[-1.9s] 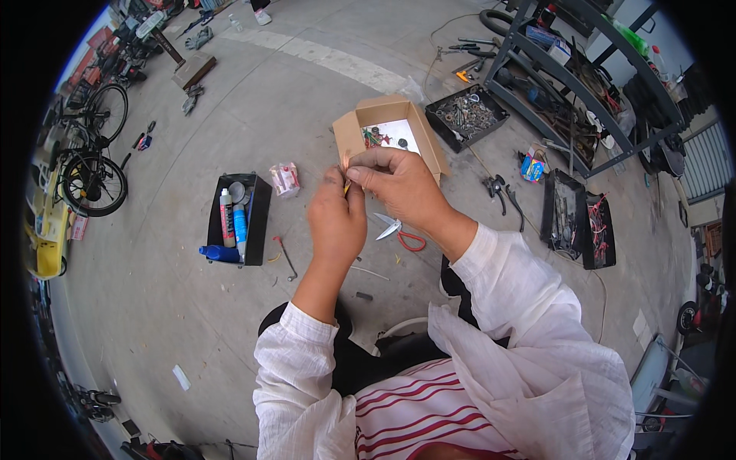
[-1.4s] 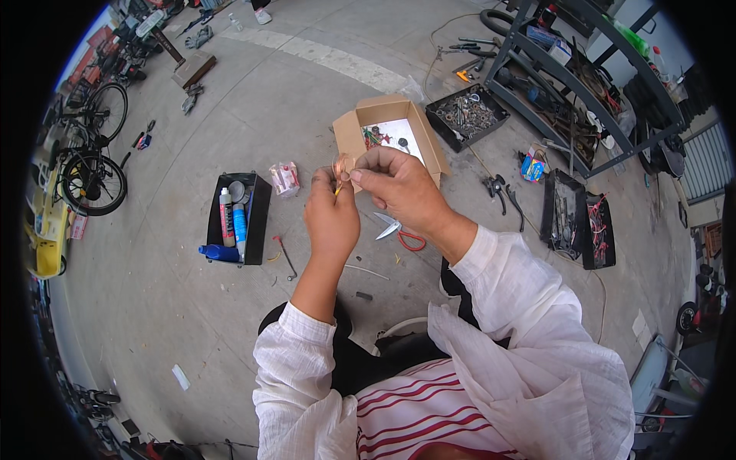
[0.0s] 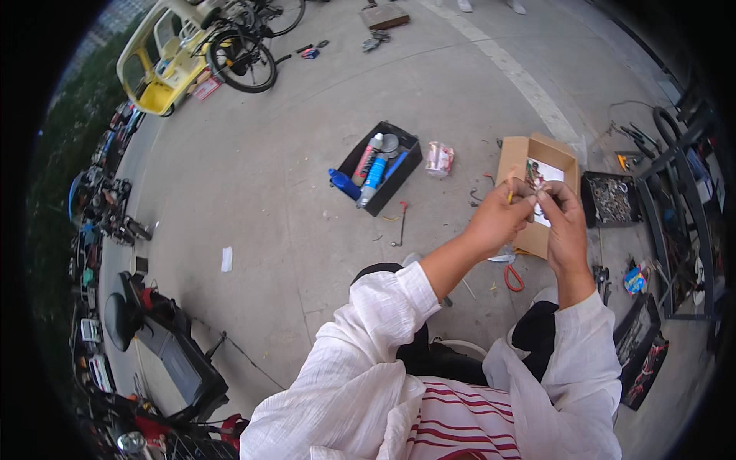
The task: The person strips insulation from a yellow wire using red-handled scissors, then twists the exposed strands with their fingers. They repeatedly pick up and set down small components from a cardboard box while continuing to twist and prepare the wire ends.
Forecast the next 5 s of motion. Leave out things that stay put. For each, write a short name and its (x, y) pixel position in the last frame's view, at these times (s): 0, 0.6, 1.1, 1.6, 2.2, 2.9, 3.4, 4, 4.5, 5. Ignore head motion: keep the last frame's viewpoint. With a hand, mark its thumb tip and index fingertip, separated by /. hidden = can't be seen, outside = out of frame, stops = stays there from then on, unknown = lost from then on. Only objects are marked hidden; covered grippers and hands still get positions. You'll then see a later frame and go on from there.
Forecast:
yellow wire with bare copper strands: (511, 194) (514, 193) (527, 195) (532, 196) (490, 184) (499, 199) (485, 189) (498, 196) (502, 197) (508, 207)
left hand: (536, 199)/(532, 202) (519, 199)/(519, 185) (525, 208)/(518, 199) (528, 206)/(521, 194) (514, 181)/(515, 185) (517, 206)/(513, 209) (503, 191)/(501, 196) (518, 196)/(516, 202) (526, 201)/(519, 207) (530, 213)/(523, 216)
right hand: (542, 195)/(541, 189) (525, 199)/(524, 193) (540, 203)/(539, 202) (551, 196)/(548, 194) (535, 194)/(530, 192) (549, 185)/(543, 181) (588, 182)/(578, 186) (524, 197)/(524, 197) (533, 192)/(525, 190) (564, 188)/(558, 183)

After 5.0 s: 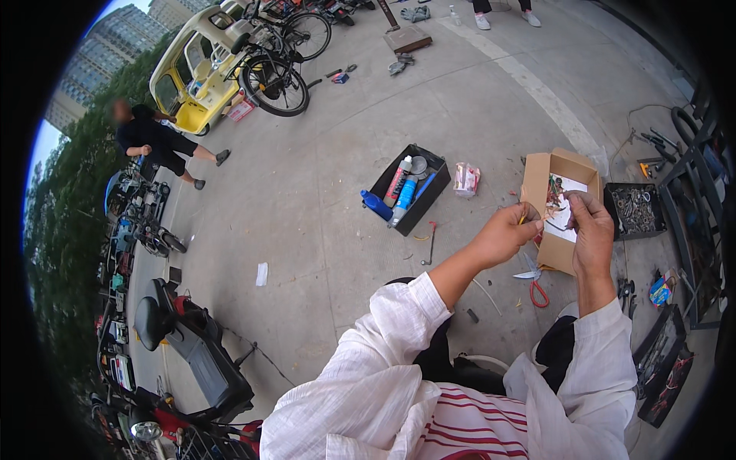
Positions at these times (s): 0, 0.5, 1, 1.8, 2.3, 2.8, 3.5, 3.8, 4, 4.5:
yellow wire with bare copper strands: (522, 217) (514, 201) (506, 201) (493, 195) (500, 206) (511, 210) (465, 202) (450, 206) (448, 206) (448, 218)
left hand: (543, 222)/(537, 226) (529, 194)/(529, 199) (522, 201)/(523, 203) (512, 193)/(513, 194) (519, 208)/(520, 210) (529, 208)/(530, 209) (485, 196)/(489, 199) (459, 204)/(463, 203) (456, 210)/(457, 213) (465, 215)/(467, 215)
right hand: (574, 196)/(569, 192) (554, 202)/(553, 198) (537, 197)/(535, 199) (567, 194)/(567, 193) (593, 177)/(591, 177) (539, 204)/(539, 204) (550, 273)/(554, 270) (528, 296)/(532, 289) (523, 288)/(527, 284) (521, 286)/(522, 286)

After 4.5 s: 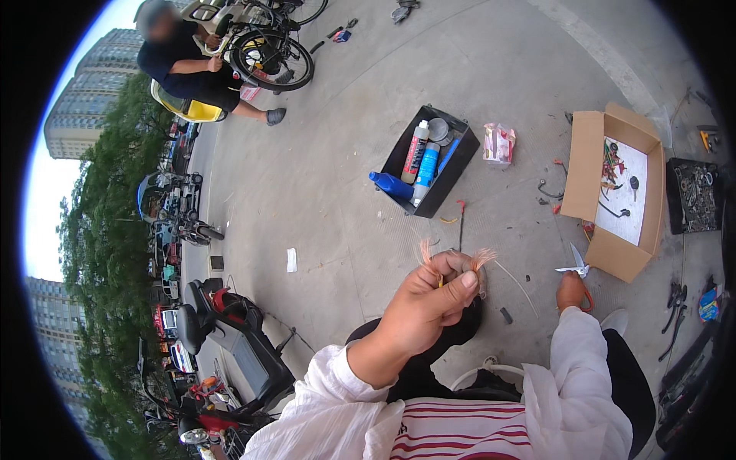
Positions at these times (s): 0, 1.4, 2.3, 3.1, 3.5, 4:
yellow wire with bare copper strands: (442, 279) (442, 295) (448, 265) (473, 273) (446, 241) (425, 259)
left hand: (469, 273)/(475, 270) (467, 290)/(474, 278) (476, 254)/(478, 257) (506, 268)/(504, 268) (475, 231)/(475, 236) (454, 251)/(460, 248)
right hand: (566, 278)/(567, 278) (562, 297)/(566, 295) (530, 258)/(530, 257) (523, 277)/(524, 273) (501, 251)/(501, 246) (547, 209)/(540, 208)

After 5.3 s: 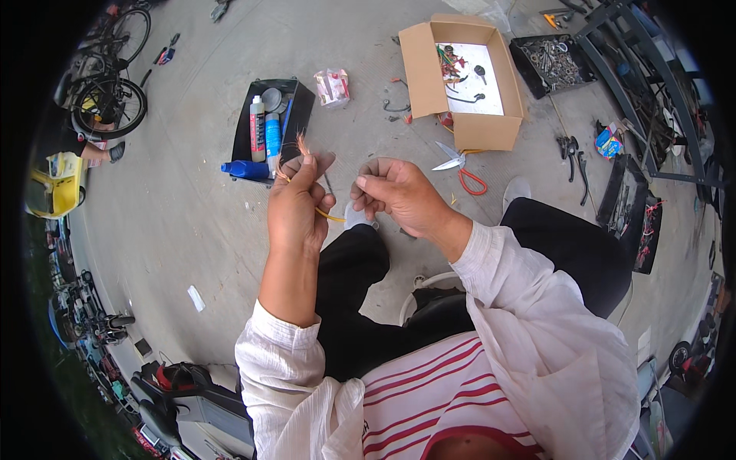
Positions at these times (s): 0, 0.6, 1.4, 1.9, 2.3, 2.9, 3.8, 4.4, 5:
yellow wire with bare copper strands: (289, 179) (334, 178) (302, 124) (290, 122) (343, 132) (365, 134) (363, 127) (346, 132) (365, 147)
left hand: (308, 154)/(316, 159) (356, 160)/(357, 170) (303, 120)/(305, 127) (298, 118)/(301, 121) (362, 115)/(363, 118) (387, 122)/(390, 130) (386, 125)/(386, 134) (372, 122)/(370, 137) (386, 134)/(387, 137)
right hand: (364, 177)/(360, 186) (386, 207)/(387, 208) (489, 81)/(489, 80) (477, 79)/(479, 80) (410, 134)/(419, 131) (414, 124)/(419, 117) (495, 82)/(496, 82) (492, 76)/(496, 76) (458, 152)/(452, 137)

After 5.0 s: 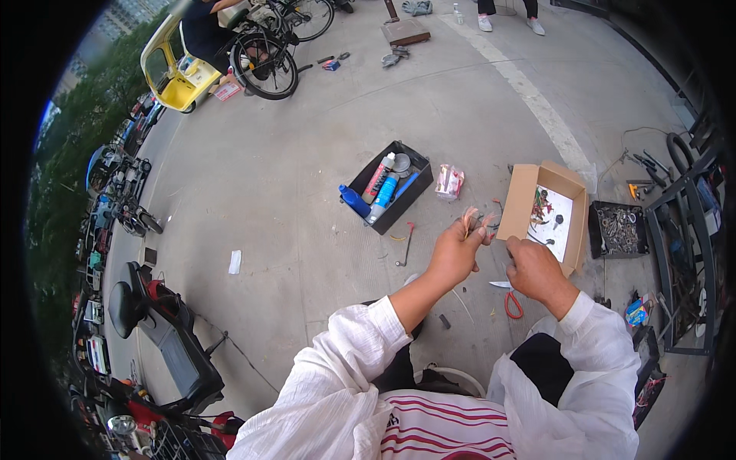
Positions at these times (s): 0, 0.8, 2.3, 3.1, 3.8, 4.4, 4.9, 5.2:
yellow wire with bare copper strands: (467, 231) (492, 264) (503, 253) (505, 271) (502, 271) (506, 273) (516, 267) (503, 270)
left hand: (483, 230)/(482, 232) (507, 268)/(506, 270) (522, 260)/(519, 267) (529, 281)/(526, 287) (526, 282)/(525, 289) (526, 291)/(532, 295) (523, 277)/(528, 279) (517, 264)/(521, 264)
right hand: (518, 263)/(519, 252) (517, 284)/(521, 277) (533, 267)/(533, 262) (541, 272)/(533, 276) (535, 278)/(524, 275) (535, 278)/(528, 276) (538, 272)/(525, 265) (526, 273)/(506, 265)

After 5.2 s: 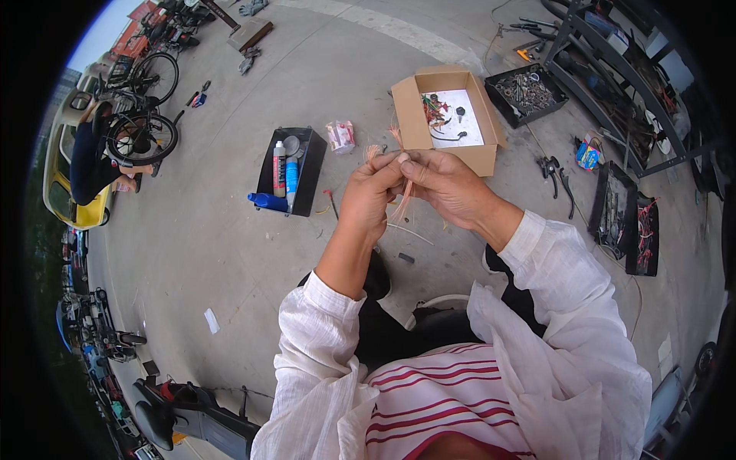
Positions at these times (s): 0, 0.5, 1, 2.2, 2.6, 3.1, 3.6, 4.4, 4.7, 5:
yellow wire with bare copper strands: (389, 170) (359, 157) (346, 156) (327, 184) (324, 184) (314, 193) stops
left hand: (400, 157)/(408, 157) (376, 143)/(387, 145) (374, 147)/(384, 151) (327, 182)/(330, 186) (328, 184)/(335, 186) (321, 181)/(335, 179) (323, 193)/(326, 195) stops
right hand: (408, 158)/(389, 163) (411, 178)/(418, 187) (430, 156)/(428, 157) (453, 236)/(453, 234) (451, 234)/(453, 231) (458, 215)/(459, 210) (452, 240)/(452, 234) stops

